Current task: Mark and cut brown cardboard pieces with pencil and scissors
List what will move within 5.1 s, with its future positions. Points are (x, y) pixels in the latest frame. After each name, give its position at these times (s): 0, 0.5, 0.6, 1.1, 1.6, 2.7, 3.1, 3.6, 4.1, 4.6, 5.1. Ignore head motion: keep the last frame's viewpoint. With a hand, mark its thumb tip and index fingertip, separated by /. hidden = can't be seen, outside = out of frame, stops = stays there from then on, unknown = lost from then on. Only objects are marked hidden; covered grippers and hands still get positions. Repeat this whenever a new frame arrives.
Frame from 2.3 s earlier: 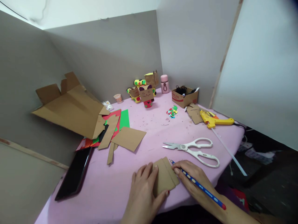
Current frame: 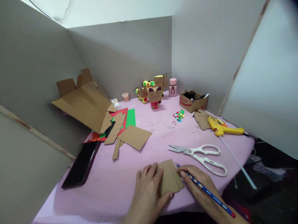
blue pencil with red end: (205, 189) (207, 182) (207, 183) (208, 176) (191, 163) (189, 173) (191, 175) (191, 177) (194, 181) (205, 198) (207, 216)
plain brown cardboard rectangle: (176, 175) (177, 176) (177, 176) (177, 177) (178, 181) (178, 184) (179, 185) (178, 185) (178, 185) (174, 175) (177, 179)
left hand: (170, 195)/(164, 169) (170, 196)/(164, 169) (170, 196)/(164, 169) (171, 196)/(164, 170) (171, 196)/(165, 170) (173, 197)/(170, 174) stops
right hand: (182, 172)/(177, 172) (183, 169)/(179, 174) (183, 168)/(179, 174) (183, 163)/(181, 169) (173, 156)/(176, 169) (172, 163)/(174, 175) (172, 164)/(175, 175) (172, 166)/(177, 178) (173, 170)/(178, 181) (179, 182)/(183, 197) (189, 205)/(186, 211)

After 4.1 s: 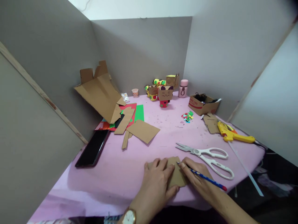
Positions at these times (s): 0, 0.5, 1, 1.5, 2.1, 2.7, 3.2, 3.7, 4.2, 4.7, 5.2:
blue pencil with red end: (202, 176) (213, 192) (214, 208) (215, 210) (222, 197) (227, 191) (210, 169) (208, 169) (209, 173) (225, 181) (224, 179)
brown cardboard rectangle with white printed back: (172, 174) (173, 173) (173, 173) (173, 172) (168, 171) (144, 163) (167, 173) (168, 174) (169, 173) (183, 184) (173, 175)
plain brown cardboard rectangle: (185, 179) (182, 169) (184, 173) (184, 172) (181, 172) (181, 172) (181, 172) (182, 172) (182, 171) (195, 191) (184, 169)
left hand: (179, 190)/(177, 167) (179, 189)/(177, 168) (179, 189)/(177, 167) (179, 190)/(177, 168) (172, 185)/(167, 156) (146, 172)/(142, 151) (172, 189)/(170, 164) (171, 189)/(171, 166) (172, 189)/(171, 166) (189, 211)/(183, 170) (176, 191)/(176, 164)
right hand: (181, 164)/(186, 175) (188, 174)/(190, 189) (198, 196)/(192, 201) (198, 195)/(197, 208) (206, 183)/(200, 185) (197, 169)/(189, 166) (189, 160)/(189, 170) (187, 160)/(187, 168) (186, 160)/(185, 166) (189, 169)/(190, 175) (193, 161)/(190, 167)

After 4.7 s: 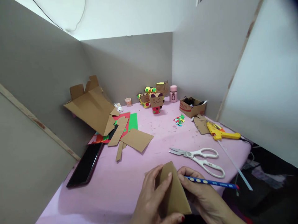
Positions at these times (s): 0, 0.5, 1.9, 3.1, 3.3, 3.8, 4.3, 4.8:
blue pencil with red end: (210, 182) (210, 180) (208, 175) (199, 179) (194, 186) (195, 187) stops
brown cardboard rectangle with white printed back: (173, 190) (166, 182) (168, 178) (160, 178) (160, 178) (164, 181) stops
plain brown cardboard rectangle: (184, 196) (175, 175) stops
left hand: (180, 218)/(172, 176) (170, 199)/(167, 171) (168, 192)/(167, 166) (170, 190)/(166, 174) (166, 188)/(162, 165) (168, 192)/(167, 171) (168, 190)/(167, 168) (166, 188)/(166, 168)
right hand: (177, 175)/(180, 180) (181, 166)/(180, 172) (181, 162)/(182, 174) (184, 170)/(179, 169) (188, 183)/(180, 177) stops

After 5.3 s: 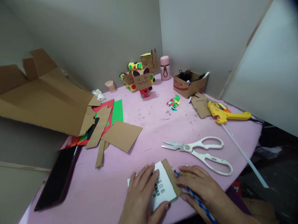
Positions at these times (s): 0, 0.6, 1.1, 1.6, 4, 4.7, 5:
blue pencil with red end: (196, 198) (196, 198) (196, 197) (204, 197) (210, 211) (207, 213) (207, 208)
brown cardboard rectangle with white printed back: (156, 188) (156, 187) (155, 187) (155, 189) (146, 197) (110, 199) (110, 199)
plain brown cardboard rectangle: (172, 179) (172, 178) (172, 177) (172, 179) (167, 187) (161, 188) (163, 192)
left hand: (161, 199)/(159, 172) (160, 199)/(159, 172) (160, 200)/(159, 171) (161, 200)/(159, 172) (158, 210)/(147, 173) (161, 207)/(155, 177) (159, 208)/(157, 178)
right hand: (184, 189)/(177, 186) (184, 190)/(176, 186) (184, 190)/(175, 186) (181, 181)/(174, 178) (193, 196)/(189, 199) (186, 197)/(182, 194) (184, 193)/(181, 181)

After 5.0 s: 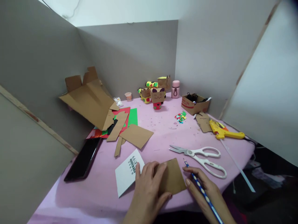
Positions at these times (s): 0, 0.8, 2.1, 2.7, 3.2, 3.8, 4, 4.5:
blue pencil with red end: (203, 192) outside (176, 136) (204, 174) (196, 162) (191, 160) (193, 162) (199, 166)
brown cardboard rectangle with white printed back: (129, 172) (129, 172) (129, 172) (128, 173) (130, 165) (160, 181) (162, 175) (160, 172)
plain brown cardboard rectangle: (169, 178) (184, 194) (162, 194) (164, 171) (170, 172) (180, 191) (181, 188) (179, 174)
left hand: (165, 191)/(166, 165) (179, 206)/(181, 196) (155, 198)/(156, 182) (140, 171)/(141, 159) (123, 173)/(125, 172) (158, 194)/(164, 199) (140, 182)/(144, 167) (147, 172)/(149, 162)
right hand: (186, 179)/(184, 172) (222, 204)/(221, 194) (169, 133)/(169, 133) (179, 168)/(176, 172) (179, 160)/(176, 162) (171, 164)/(170, 169) (173, 162)/(171, 166) (176, 159)/(173, 168)

